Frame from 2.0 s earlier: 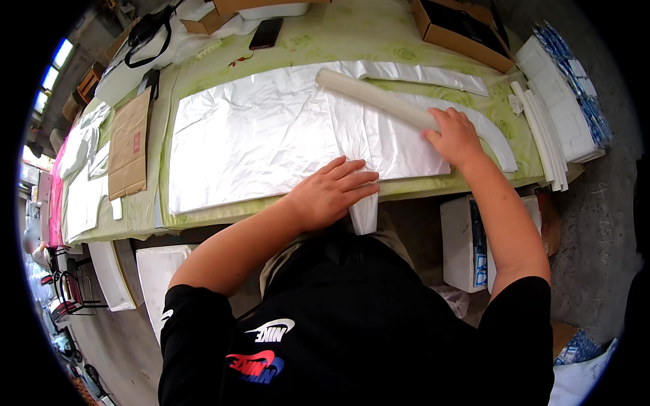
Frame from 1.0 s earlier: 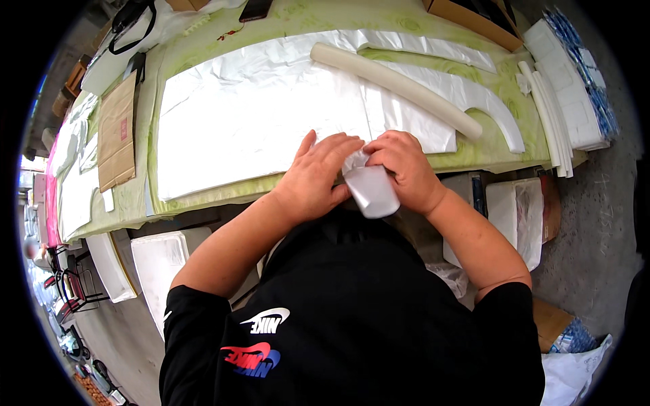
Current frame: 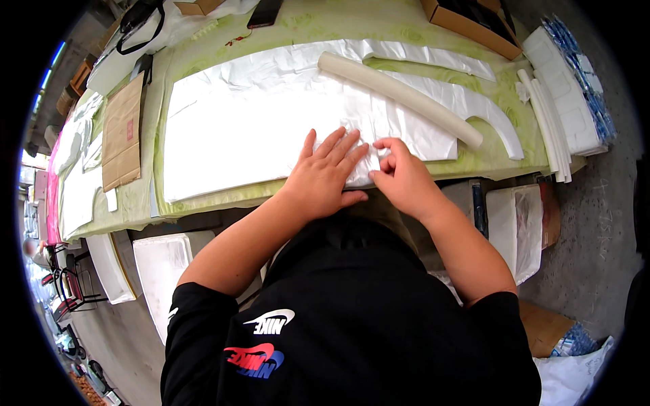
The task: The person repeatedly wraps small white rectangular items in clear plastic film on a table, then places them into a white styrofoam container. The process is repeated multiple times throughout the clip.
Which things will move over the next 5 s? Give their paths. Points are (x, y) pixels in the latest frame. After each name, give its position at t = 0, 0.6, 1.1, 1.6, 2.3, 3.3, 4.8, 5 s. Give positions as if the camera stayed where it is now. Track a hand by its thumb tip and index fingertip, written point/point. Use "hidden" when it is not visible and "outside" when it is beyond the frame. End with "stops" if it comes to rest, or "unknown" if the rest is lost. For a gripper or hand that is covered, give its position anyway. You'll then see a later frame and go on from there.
thin white plastic apron: (360, 150) (373, 156) (367, 134) (369, 137) (346, 178) (164, 276) (207, 273) (209, 275)
left hand: (357, 189)/(363, 145) (350, 159)/(356, 146) (349, 135)/(350, 109) (366, 140)/(373, 113) (334, 190)/(341, 189) (155, 274)/(156, 268) (213, 275)/(204, 269) (215, 278)/(208, 267)
right hand: (373, 174)/(378, 149) (384, 174)/(384, 157) (380, 143)/(389, 149) (383, 145)/(389, 141) (365, 180)/(362, 152) (301, 192)/(293, 185) (305, 195)/(299, 191) (305, 194)/(298, 190)

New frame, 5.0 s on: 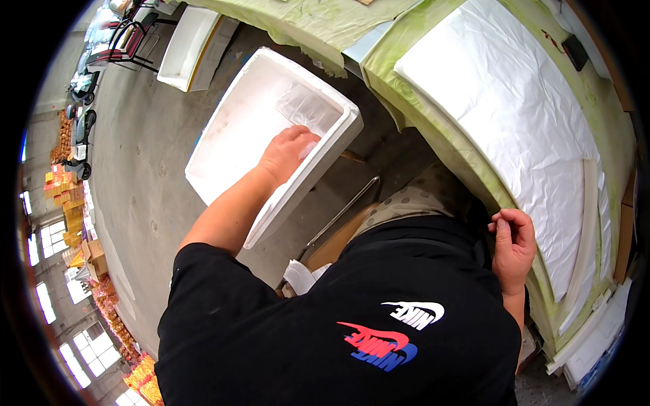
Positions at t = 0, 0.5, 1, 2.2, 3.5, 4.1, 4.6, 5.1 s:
thin white plastic apron: hidden hidden hidden (581, 200) (570, 234) (575, 240) (575, 246) (551, 191)
left hand: (310, 157)/(313, 140) (309, 170)/(318, 154) (303, 166)/(312, 151) (568, 285)/(574, 276) (565, 262)/(562, 255) (575, 259)/(572, 252) (590, 267)/(590, 245) (569, 101)/(565, 85)
right hand: (500, 220)/(500, 212) (499, 220)/(501, 211) (519, 238)/(525, 231) (536, 266)/(548, 258) (559, 281)/(571, 283) (557, 282)/(568, 272) (569, 257)/(590, 248) (581, 272)/(587, 276)

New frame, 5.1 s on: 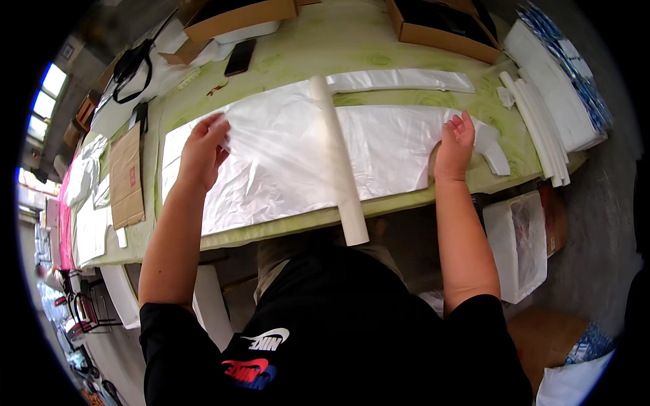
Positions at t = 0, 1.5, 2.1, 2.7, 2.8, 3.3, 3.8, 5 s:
cream plastic rolling tube: (338, 154) (289, 160) (281, 165) (270, 168) (258, 173) (223, 180) (211, 182) (244, 172)
thin white plastic apron: (320, 152) (297, 148) (296, 149) (266, 157) (261, 160) (238, 165) (223, 170) (249, 154)
left hand: (225, 123)/(224, 114) (304, 185)/(301, 163) (298, 189)/(294, 163) (239, 178)/(240, 165) (257, 170)/(274, 157) (231, 183)/(253, 171) (226, 219)/(224, 190) (257, 157)/(225, 134)
right hand: (444, 124)/(459, 113) (317, 147)/(315, 120) (330, 115)/(347, 91) (257, 203)/(252, 189) (247, 204)/(240, 195) (230, 236)/(221, 233) (267, 258)/(258, 256) (269, 243)/(258, 192)

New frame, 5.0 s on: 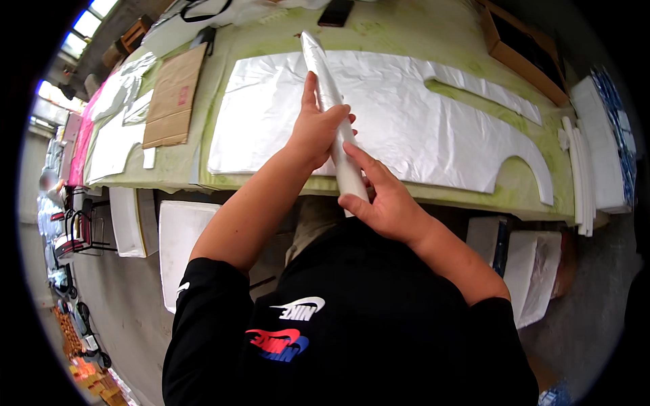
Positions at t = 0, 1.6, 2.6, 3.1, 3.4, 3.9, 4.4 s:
cream plastic rolling tube: (336, 120) (445, 280) (432, 104) stops
thin white plastic apron: (332, 107) (382, 139) (387, 152) (383, 187) (386, 167) (383, 136) (389, 177)
left hand: (348, 110)/(312, 78) (363, 82)/(358, 77) (369, 196)/(401, 179) (369, 195)/(384, 171) (371, 183)/(377, 139) (389, 173)/(388, 123) (363, 193)/(393, 170)
right hand: (342, 200)/(346, 145) (460, 338)/(465, 307) (461, 148)/(464, 119) (398, 203)/(391, 190) (399, 177)/(400, 173) (391, 139)/(398, 141) (408, 216)/(413, 193)

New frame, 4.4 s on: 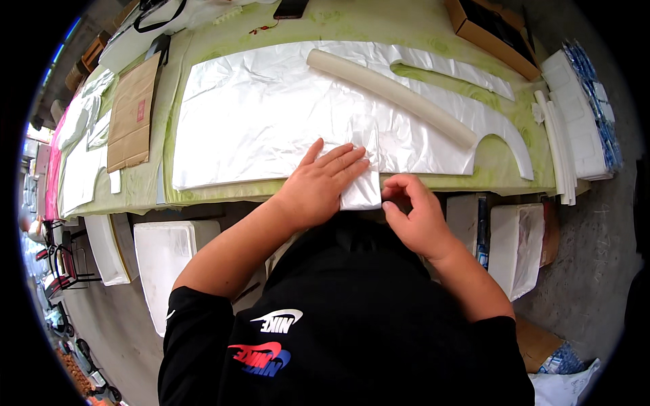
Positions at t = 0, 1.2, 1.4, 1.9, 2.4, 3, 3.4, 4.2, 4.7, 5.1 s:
thin white plastic apron: (361, 168) (363, 143) (359, 146) (321, 205) (176, 269) (199, 264) (198, 263) (200, 253) stops
left hand: (336, 188)/(364, 161) (362, 180)/(363, 142) (335, 207)/(333, 195) (302, 190)/(312, 186) (175, 263)/(174, 264) (202, 261)/(189, 259) (193, 258)/(184, 256) (202, 248)/(203, 246) (200, 246)/(202, 242) (198, 248)/(197, 244)
right hand: (386, 208)/(388, 183) (374, 146)/(375, 119) (370, 155)/(371, 130) (339, 185)/(336, 178) (324, 203)/(319, 195) (317, 204)/(311, 198) (332, 197)/(326, 190) (355, 198)/(350, 190) stops

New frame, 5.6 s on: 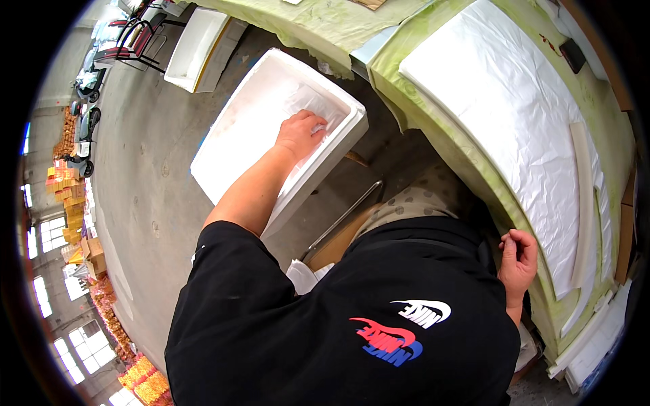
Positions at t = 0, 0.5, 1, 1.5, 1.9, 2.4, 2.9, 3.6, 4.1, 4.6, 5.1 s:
cream plastic rolling tube: (586, 204) (586, 204) (586, 204) (573, 202) (564, 223) (550, 205) (550, 205) (550, 205) (550, 205) (547, 196) (532, 175)
thin white plastic apron: hidden hidden hidden (499, 137) (499, 137) (499, 137) (528, 181) (572, 206) (552, 180) (550, 173) (568, 187)
left hand: (322, 131)/(322, 125) (323, 130)/(320, 124) (320, 128)/(322, 123) (279, 64)/(280, 58) (527, 224)/(547, 220) (557, 282)/(564, 271) (564, 268)/(563, 263) (613, 233)/(610, 227) (530, 111)/(550, 100) (538, 203)/(558, 186) (560, 221)/(564, 210)
right hand: (508, 239)/(512, 231) (507, 240)/(510, 231) (505, 242)/(507, 235) (567, 271)/(581, 261) (532, 281)/(548, 269) (531, 292)/(540, 280) (538, 304)/(548, 301) (576, 261)/(589, 263) (560, 298)/(569, 296) (532, 265)/(545, 257) (546, 245)/(560, 237)

